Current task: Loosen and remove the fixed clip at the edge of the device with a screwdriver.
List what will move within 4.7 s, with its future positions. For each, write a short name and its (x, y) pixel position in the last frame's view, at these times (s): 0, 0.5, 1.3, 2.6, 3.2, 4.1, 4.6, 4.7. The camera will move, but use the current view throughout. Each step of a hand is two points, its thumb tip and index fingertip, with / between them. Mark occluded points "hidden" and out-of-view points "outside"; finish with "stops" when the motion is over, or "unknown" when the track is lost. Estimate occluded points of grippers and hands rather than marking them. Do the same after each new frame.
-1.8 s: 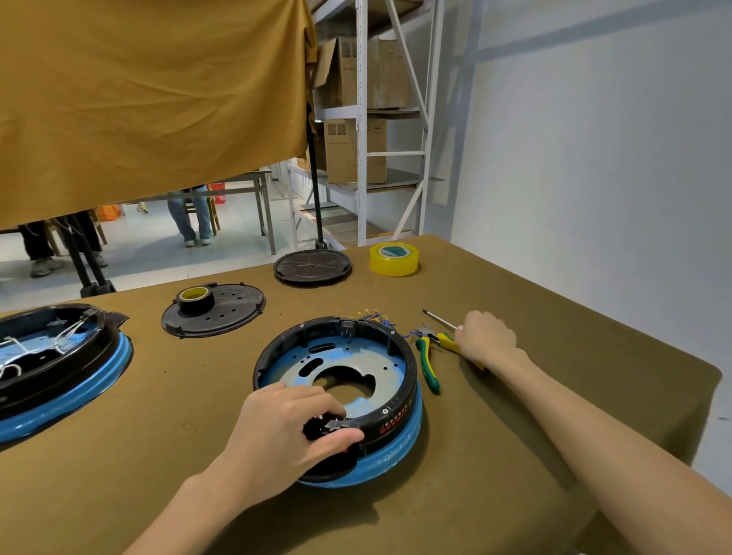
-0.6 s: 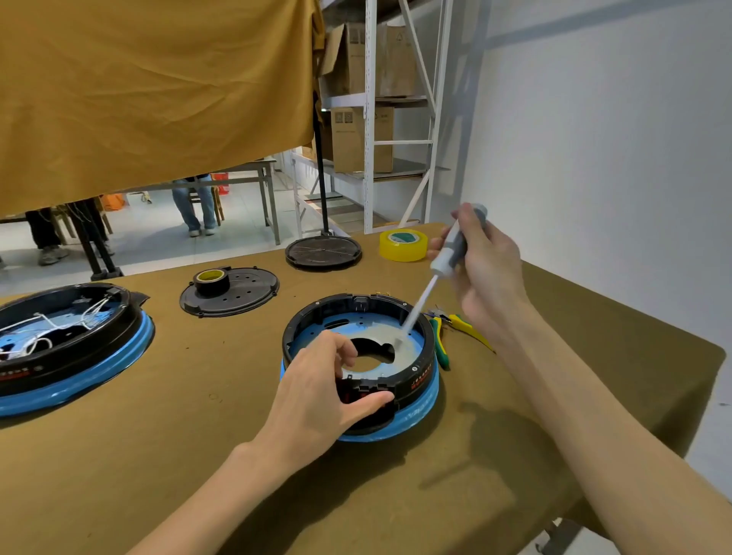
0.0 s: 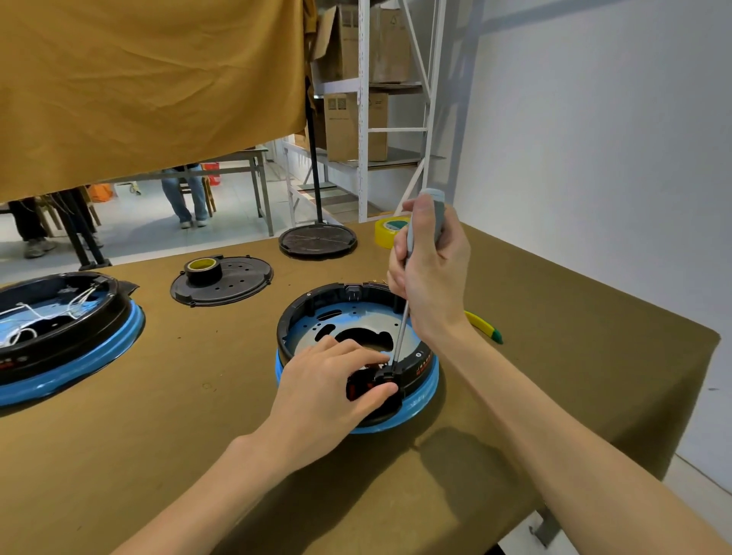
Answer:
grey-handled screwdriver: (413, 275) (417, 270) (467, 308) (445, 365) (482, 372) (484, 385) (496, 379) (497, 378)
left hand: (395, 381)/(388, 354) (384, 380)/(388, 354) (406, 373)/(405, 351) (395, 380)/(395, 345) (374, 375)/(392, 343) (373, 371)/(364, 366) (369, 378)/(376, 365) (371, 378)/(378, 366)
right hand: (421, 197)/(400, 220) (423, 207)/(403, 224) (506, 250)/(490, 266) (432, 368)/(471, 370) (424, 371)/(458, 384) (394, 392)/(454, 402) (408, 381)/(458, 391) (410, 380)/(462, 390)

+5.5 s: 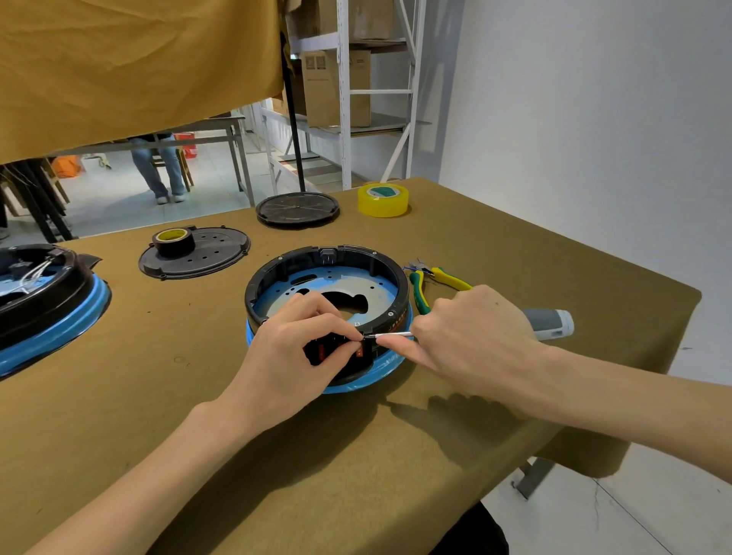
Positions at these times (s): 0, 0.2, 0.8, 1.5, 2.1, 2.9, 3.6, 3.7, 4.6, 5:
grey-handled screwdriver: (480, 328) (482, 328) (482, 327) (467, 314) (477, 342) (458, 327) (437, 298) (444, 306) (462, 340) (462, 340)
left hand: (350, 346)/(356, 334) (350, 345)/(355, 333) (351, 345)/(357, 332) (352, 340)/(362, 315) (353, 339)/(364, 324) (351, 336)/(360, 321) (350, 335)/(353, 319) (351, 334)/(353, 319) (337, 339)/(349, 316) (338, 341)/(346, 332)
right hand: (380, 328)/(452, 343) (380, 329)/(452, 345) (376, 340)/(448, 345) (379, 342)/(442, 337) (373, 349)/(442, 354) (376, 342)/(437, 343) (370, 336)/(423, 320) (371, 340)/(426, 326) (405, 337)/(404, 325) (365, 341)/(358, 320)

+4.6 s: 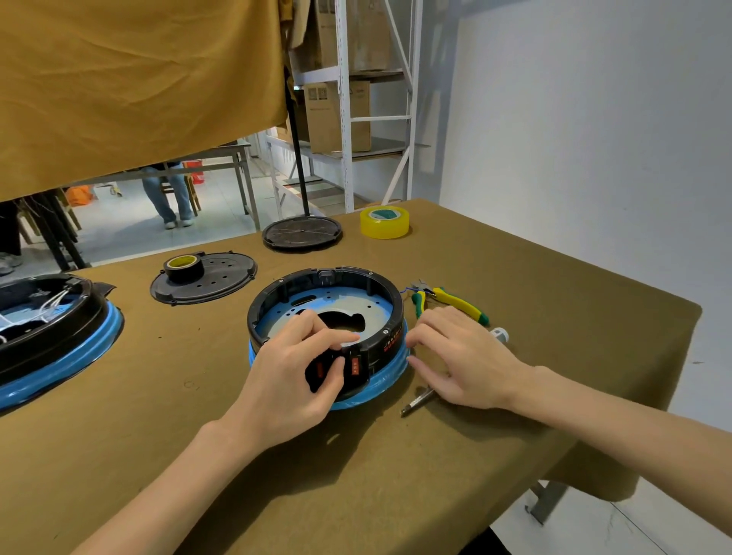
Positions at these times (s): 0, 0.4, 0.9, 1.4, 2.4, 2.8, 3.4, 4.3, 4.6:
yellow and green pliers: (437, 301) (437, 301) (437, 301) (437, 301) (432, 298) (444, 270) (464, 275) (479, 272) (479, 272)
small black and red switch: (356, 366) (356, 366) (358, 362) (367, 370) (437, 321) (437, 321) (437, 321) (420, 296) (420, 298)
thin blue wire: hidden hidden hidden hidden (412, 289) (400, 267) (420, 286) stops
left hand: (342, 361)/(353, 339) (343, 363)/(351, 354) (350, 363)/(351, 356) (336, 360)/(353, 340) (339, 361)/(343, 338) stops
right hand: (408, 358)/(407, 346) (369, 362)/(362, 342) (358, 372)/(365, 354) (356, 369)/(381, 377) (449, 295)/(456, 295) (458, 274)/(466, 289) (444, 290)/(456, 282) (431, 304)/(415, 276) (426, 354)/(433, 346)

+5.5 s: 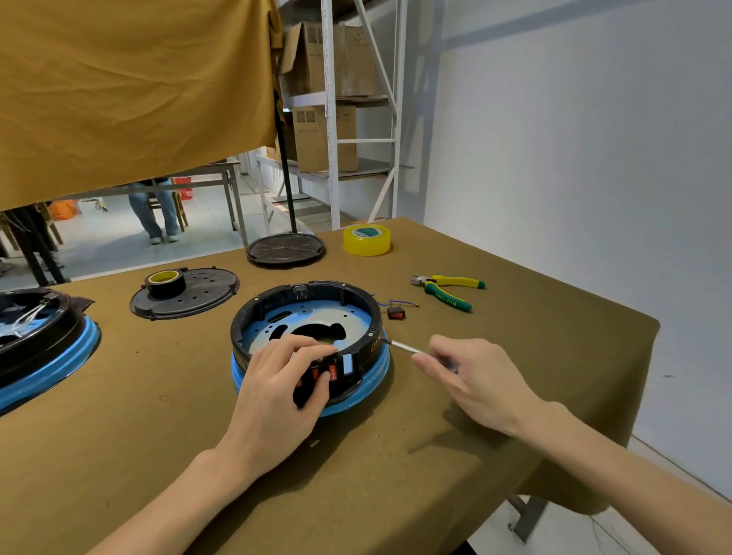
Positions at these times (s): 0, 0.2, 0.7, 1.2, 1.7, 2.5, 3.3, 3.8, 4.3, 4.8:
grey-handled screwdriver: (444, 362) (422, 377) (412, 382) (421, 353) (395, 310) (406, 314) (400, 312) (393, 312) (399, 302) (395, 308)
right hand: (420, 354)/(436, 372) (391, 367)/(423, 391) (374, 371)/(408, 389) (360, 360)/(412, 364) (338, 365)/(372, 318) (355, 356)/(359, 332) (342, 350)/(348, 326) (339, 359)/(360, 337) (348, 344)/(359, 331) (343, 357)/(373, 332)

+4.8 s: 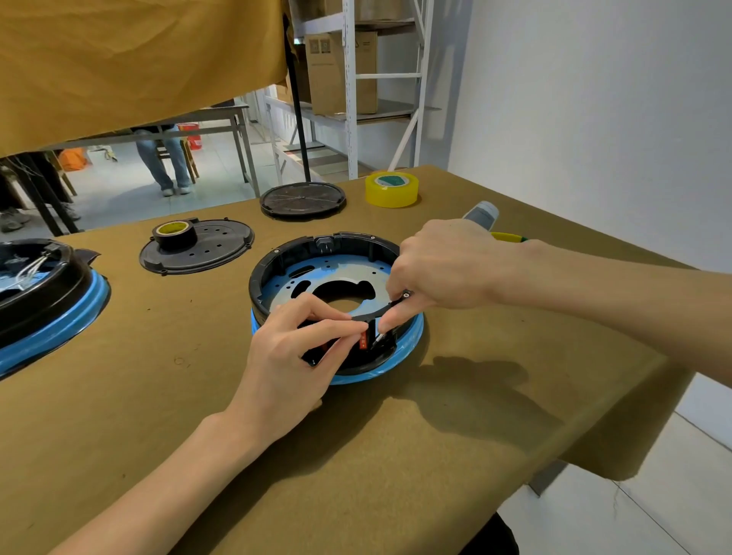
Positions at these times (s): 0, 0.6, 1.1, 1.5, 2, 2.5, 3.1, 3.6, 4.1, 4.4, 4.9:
grey-handled screwdriver: (441, 268) (439, 282) (470, 336) (477, 338) (477, 338) (477, 338) (477, 338) (477, 338) (463, 337) (437, 348) (461, 328)
small black and red switch: (364, 340) (364, 340) (364, 340) (364, 342) (409, 309) (440, 286) (450, 267) stops
left hand: (350, 341)/(358, 320) (351, 343)/(358, 320) (352, 342)/(359, 318) (339, 337)/(353, 315) (331, 337)/(349, 317) (334, 337)/(353, 318) (332, 337)/(352, 318) (334, 341)/(351, 319) (338, 347)/(344, 315) (341, 345)/(345, 314) (340, 346)/(346, 325)
right hand: (379, 325)/(410, 295) (377, 331)/(402, 295) (423, 353)/(443, 318) (365, 326)/(386, 335) (380, 314)/(409, 329) (439, 286)/(440, 275) (457, 268)/(448, 261) (436, 290)/(446, 298) (426, 333)/(457, 341) (407, 346)/(404, 346) (402, 326)/(421, 335)

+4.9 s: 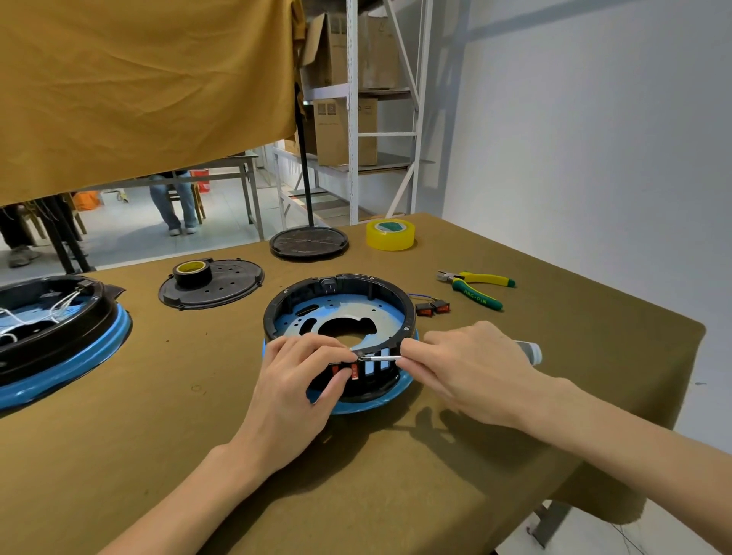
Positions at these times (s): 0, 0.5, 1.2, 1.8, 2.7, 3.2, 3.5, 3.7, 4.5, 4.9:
grey-handled screwdriver: (452, 356) (455, 350) (426, 304) (430, 298) (423, 295) (450, 316) (451, 324) (451, 319) (443, 304) (415, 268)
right hand: (400, 353)/(417, 363) (396, 354)/(417, 363) (361, 328)/(406, 322) (350, 337)/(397, 327) (352, 327)/(402, 317) (366, 333)/(421, 333) (362, 327)/(413, 335) (360, 327)/(412, 334) (357, 317)/(405, 318) (357, 296)/(371, 305)

